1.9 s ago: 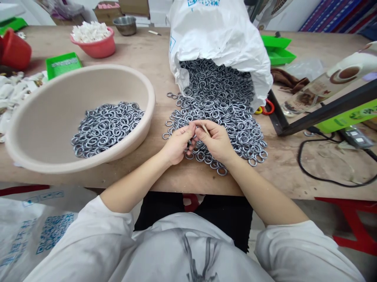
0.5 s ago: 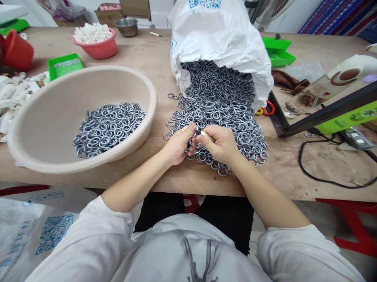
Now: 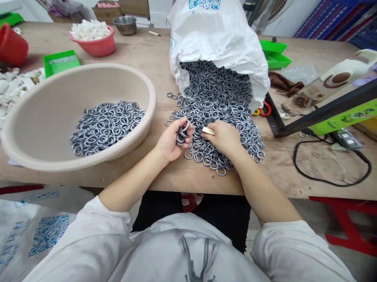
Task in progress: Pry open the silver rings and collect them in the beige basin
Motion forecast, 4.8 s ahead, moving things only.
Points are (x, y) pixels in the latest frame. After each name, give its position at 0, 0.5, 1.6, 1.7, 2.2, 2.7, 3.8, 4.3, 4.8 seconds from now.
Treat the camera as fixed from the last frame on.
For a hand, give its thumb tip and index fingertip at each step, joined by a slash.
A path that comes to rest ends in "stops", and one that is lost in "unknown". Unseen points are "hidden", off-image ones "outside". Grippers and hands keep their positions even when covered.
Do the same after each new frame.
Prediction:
small knife with cream handle: (207, 131) (215, 125) (203, 134) (203, 134) (214, 121) (210, 126) (211, 126) (200, 137) (205, 134)
handful of silver rings: (183, 133) (189, 138) (189, 141) (189, 141) (184, 135) (178, 132) (189, 142) (185, 139) (186, 143)
left hand: (188, 115)/(188, 127) (201, 124)/(192, 131) (201, 132)/(193, 136) (200, 131)/(193, 136) (194, 125)/(193, 131) (180, 113)/(185, 126) (199, 125)/(194, 134) (189, 124)/(192, 130) (197, 127)/(192, 135)
right hand: (201, 134)/(207, 136) (204, 123)/(203, 132) (197, 135)/(207, 144) (198, 135)/(207, 144) (202, 121)/(210, 129) (202, 129)/(205, 133) (200, 125)/(201, 129) (191, 139)/(192, 137) (195, 135)/(207, 142)

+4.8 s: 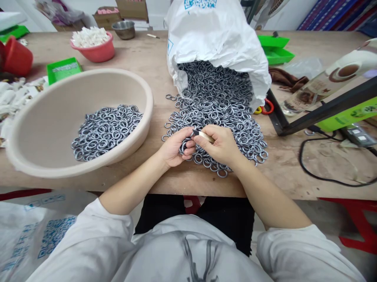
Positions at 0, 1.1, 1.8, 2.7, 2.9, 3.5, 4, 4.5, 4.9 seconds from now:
small knife with cream handle: (203, 136) (221, 118) (214, 120) (209, 127) (215, 125) (202, 137) (204, 123) (212, 124) (209, 124)
left hand: (195, 128)/(190, 137) (203, 137)/(198, 144) (201, 132)/(195, 136) (202, 131)/(195, 138) (203, 131)/(197, 138) (200, 133)/(193, 137) (190, 129)/(193, 125) (198, 127)/(193, 133) (206, 133)/(202, 143)
right hand: (193, 137)/(207, 144) (209, 118)/(213, 126) (211, 121)/(213, 121) (197, 132)/(201, 128) (202, 126)/(206, 132) (194, 138)/(206, 145) (198, 126)/(203, 126) (203, 127)/(208, 133) (200, 123)/(207, 137)

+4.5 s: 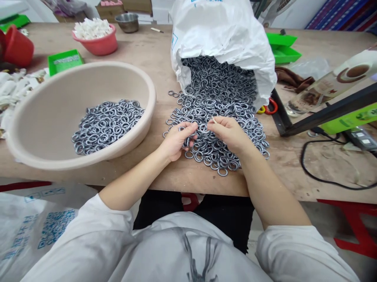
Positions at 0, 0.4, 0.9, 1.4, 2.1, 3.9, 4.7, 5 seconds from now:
small knife with cream handle: (214, 121) (212, 121) (212, 124) (201, 131) hidden hidden hidden (208, 127)
left hand: (200, 124)/(195, 130) (208, 131)/(203, 141) (201, 127)/(198, 137) (196, 127)/(193, 135) (197, 121)/(196, 132) unknown
right hand: (204, 125)/(210, 131) (203, 120)/(209, 135) (201, 122)/(204, 133) (197, 131)/(205, 140) (210, 116)/(217, 130) (214, 115)/(220, 130) (212, 115)/(221, 130) (197, 127)/(202, 129)

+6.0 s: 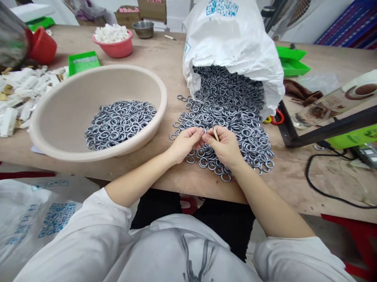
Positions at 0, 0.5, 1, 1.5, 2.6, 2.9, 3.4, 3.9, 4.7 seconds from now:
small knife with cream handle: (216, 134) (210, 135) (202, 139) hidden (207, 140) (215, 133) (216, 130) (203, 138) (204, 137)
handful of silver rings: (202, 133) (202, 132) (196, 134) (197, 132) (181, 133) (203, 139) (201, 136) stops
left hand: (208, 128)/(202, 137) (206, 125)/(199, 143) (201, 120)/(194, 139) (202, 120)/(195, 138) (188, 118)/(186, 125) (209, 131)/(207, 141) (206, 126)/(200, 142) (203, 124)/(197, 140) (203, 125)/(196, 142)
right hand: (199, 136)/(206, 139) (198, 138)/(203, 137) (196, 140)/(204, 148) (220, 119)/(222, 134) (204, 143)/(204, 145) (203, 133)/(202, 134) (208, 131)/(206, 136) (200, 139)/(206, 147) (198, 139)/(208, 148)

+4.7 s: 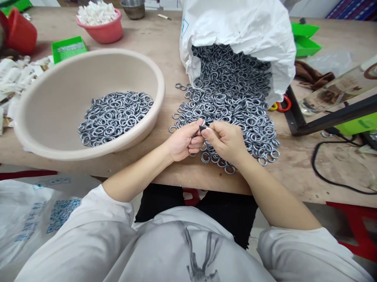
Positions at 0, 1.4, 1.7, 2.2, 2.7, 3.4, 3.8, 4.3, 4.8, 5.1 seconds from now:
small knife with cream handle: (206, 128) (219, 122) (219, 117) (205, 130) (205, 130) (203, 134) (214, 123) (222, 123) (218, 126) (217, 125)
handful of silver rings: (200, 129) (201, 136) (201, 131) (199, 130) (199, 131) (190, 128) (186, 128) (198, 136) (199, 140) (198, 139)
left hand: (205, 115)/(198, 134) (212, 120)/(205, 139) (210, 120)/(202, 133) (208, 117)/(199, 130) (207, 119)/(198, 130) (199, 115)/(203, 114) (191, 117)/(196, 114) (207, 117)/(207, 133) (213, 127)/(205, 138) (211, 126)/(204, 138)
right hand: (201, 130)/(211, 140) (208, 124)/(207, 127) (211, 120)/(209, 123) (201, 132)/(203, 139) (202, 132)/(204, 141) (195, 138)/(200, 134) (207, 125)/(208, 130) (209, 123)/(209, 126) (207, 129)/(210, 131) (207, 127)/(207, 130)

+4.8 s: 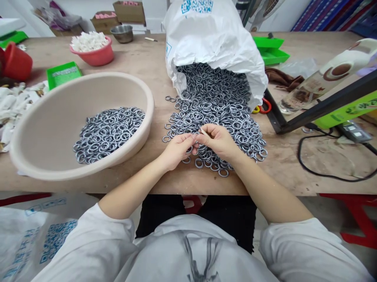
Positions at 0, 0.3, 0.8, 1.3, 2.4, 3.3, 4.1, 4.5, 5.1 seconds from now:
small knife with cream handle: (205, 133) (204, 133) (199, 138) (206, 127) (230, 172) (240, 171) (216, 155) (223, 149) (217, 143)
left hand: (201, 135)/(196, 145) (200, 134)/(195, 145) (194, 129)/(190, 141) (198, 138)/(198, 141) unknown
right hand: (195, 137)/(199, 139) (195, 135)/(197, 137) (191, 142)/(198, 147) (199, 129)/(205, 138) (224, 172)/(228, 177) (233, 169)/(232, 177) (205, 155)/(209, 154) (213, 147)/(215, 155) (205, 142)/(203, 143)

